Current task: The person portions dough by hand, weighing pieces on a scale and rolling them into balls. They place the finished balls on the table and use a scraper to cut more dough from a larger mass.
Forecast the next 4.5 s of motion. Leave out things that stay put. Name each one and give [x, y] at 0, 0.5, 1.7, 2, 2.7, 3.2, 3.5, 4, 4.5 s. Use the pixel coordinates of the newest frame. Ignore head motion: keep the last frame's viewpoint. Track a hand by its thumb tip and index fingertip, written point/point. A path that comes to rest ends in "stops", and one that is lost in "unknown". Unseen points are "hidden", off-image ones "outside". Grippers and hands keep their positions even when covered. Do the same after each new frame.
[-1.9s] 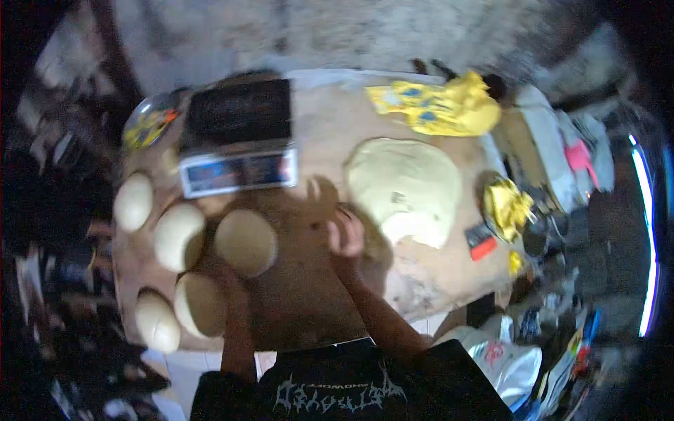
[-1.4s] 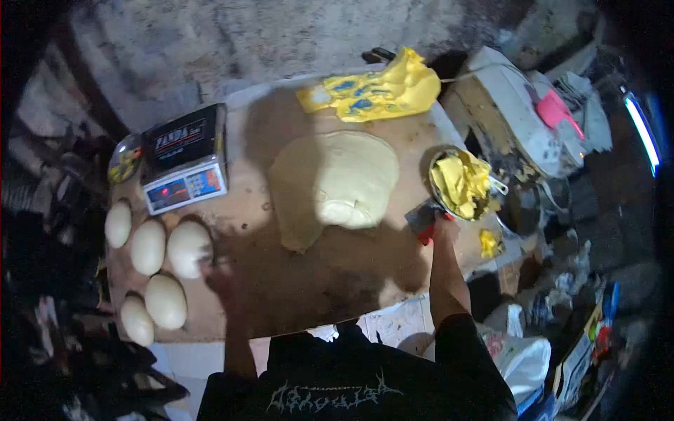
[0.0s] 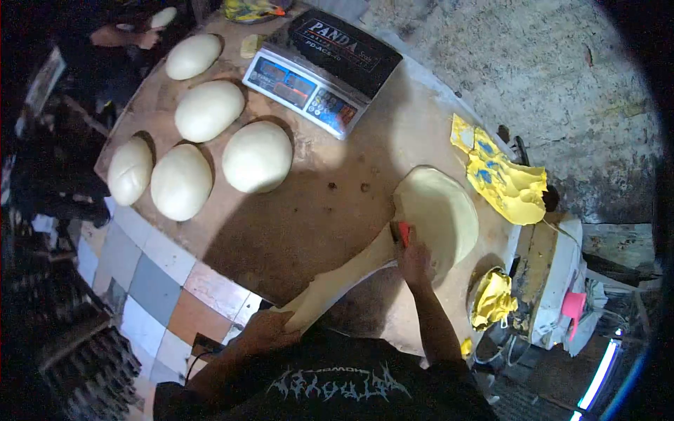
dough scraper with red handle: [400, 234] [453, 336] [381, 248] [405, 290] [442, 377] [464, 338] [419, 264] [431, 234] [442, 241]
large flat dough mass: [434, 219] [436, 221] [436, 221] [436, 221] [444, 244] [445, 243] [441, 246] [446, 227] [446, 227]
cut dough portion: [326, 289] [346, 244] [347, 66] [339, 48] stops
stretched strip of dough: hidden hidden hidden hidden hidden hidden hidden [338, 101] [349, 62]
left hand: [301, 331]/[291, 313] [395, 265]/[395, 253] [349, 50]/[348, 46] [373, 24]/[370, 25] [454, 308]/[451, 288] [444, 228]/[443, 216] [379, 293]/[378, 285] [308, 87]/[311, 73] outside
right hand: [399, 238]/[414, 219] [457, 320]/[463, 313] [396, 266]/[399, 261] [416, 293]/[411, 280] [442, 373]/[439, 364] [452, 338]/[458, 328] [409, 273]/[418, 258] [439, 247]/[448, 245] [450, 257]/[469, 260]

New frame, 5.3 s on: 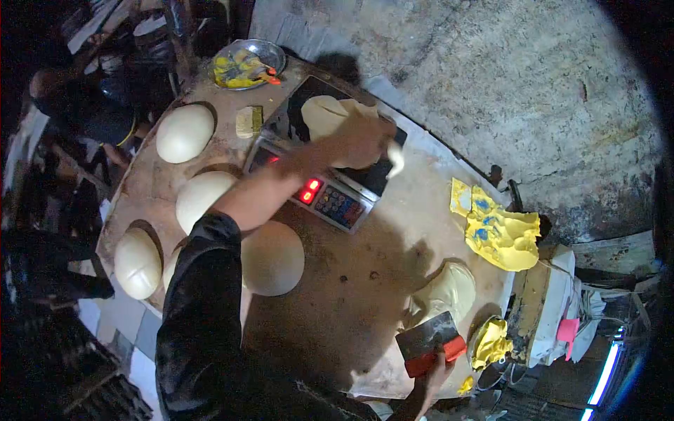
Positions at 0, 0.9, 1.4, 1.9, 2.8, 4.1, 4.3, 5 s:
dough scraper with red handle: [431, 344] [411, 363] [335, 134] [318, 93] [439, 367] [457, 369] [457, 398] [348, 195]
left hand: [379, 148]/[378, 140] [264, 106]/[272, 105] [299, 110]/[297, 103] [234, 245]/[252, 244] [396, 295]/[393, 292] [408, 341]/[418, 322] [432, 342]/[438, 326] [317, 148]/[309, 144]
right hand: [438, 346]/[448, 339] [423, 362]/[417, 344] [323, 128]/[345, 106] [315, 85]/[332, 73] [446, 374]/[460, 378] [466, 361]/[478, 359] [465, 397]/[474, 397] [351, 211]/[360, 184]

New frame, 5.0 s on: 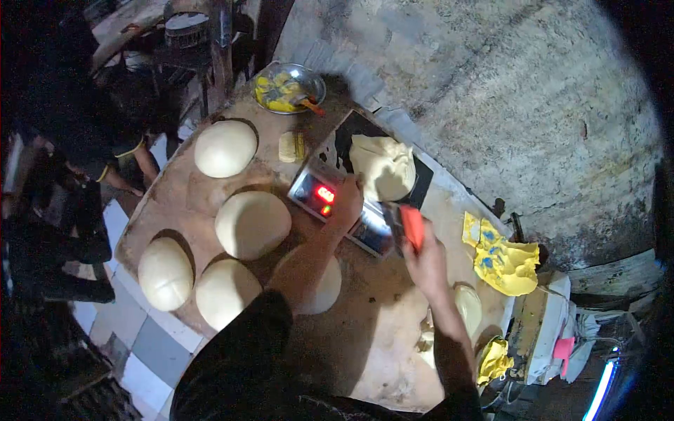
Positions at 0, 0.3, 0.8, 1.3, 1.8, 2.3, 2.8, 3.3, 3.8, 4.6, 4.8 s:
dough scraper with red handle: [403, 227] [345, 156] [496, 343] [447, 378] [402, 298] [402, 298] [402, 298] [402, 298] [402, 298] [439, 369] [495, 385]
cut dough portion: [383, 166] [383, 166] [383, 166] [383, 166] [383, 166] [379, 167] [414, 185] [438, 367] [370, 369] stops
left hand: [365, 182]/[357, 177] [355, 195]/[355, 195] [445, 340]/[448, 331] [384, 375]/[387, 365] [321, 157]/[322, 147] [339, 153]/[342, 149] [356, 158]/[356, 139] [363, 167]/[361, 151] [378, 406]/[390, 396] [452, 297]/[445, 294] [456, 322]/[451, 308]
right hand: [408, 241]/[418, 219] [353, 158]/[354, 141] [504, 349]/[520, 349] [452, 380]/[457, 371] [408, 226]/[419, 207] [369, 162]/[382, 129] [439, 184]/[435, 170] [451, 353]/[454, 342] [387, 365]/[386, 352] [444, 371]/[445, 367] [500, 386]/[504, 382]

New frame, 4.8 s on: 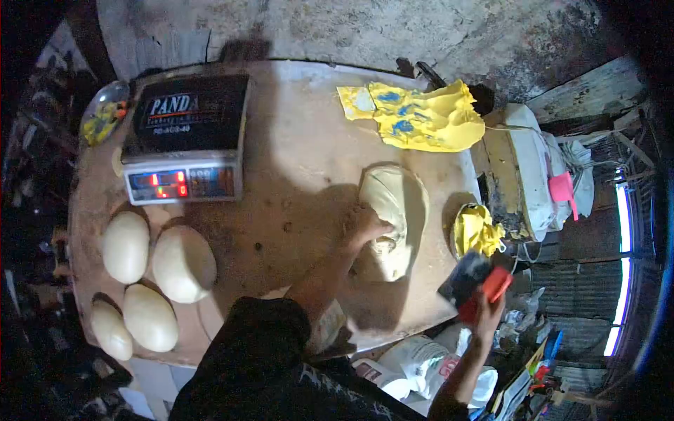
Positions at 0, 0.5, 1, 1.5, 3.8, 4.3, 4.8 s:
dough scraper with red handle: [475, 286] [373, 219] [350, 231] [479, 257] [402, 312] [449, 326] [419, 307]
large flat dough mass: [390, 221] [398, 238] [395, 215] [395, 215] [395, 215] [394, 220] [398, 229]
cut dough portion: hidden hidden [377, 291] [378, 292] [172, 114] stops
left hand: [388, 217]/[373, 203] [385, 322]/[380, 311] [402, 330]/[402, 315] [399, 278]/[381, 264] [123, 82]/[140, 80] [411, 278]/[402, 266] [383, 310]/[374, 297]
right hand: [482, 286]/[488, 277] [373, 218]/[376, 207] [354, 230]/[352, 218] [488, 250]/[491, 235] [417, 314]/[424, 305] [460, 325]/[455, 314] [416, 311]/[418, 301]

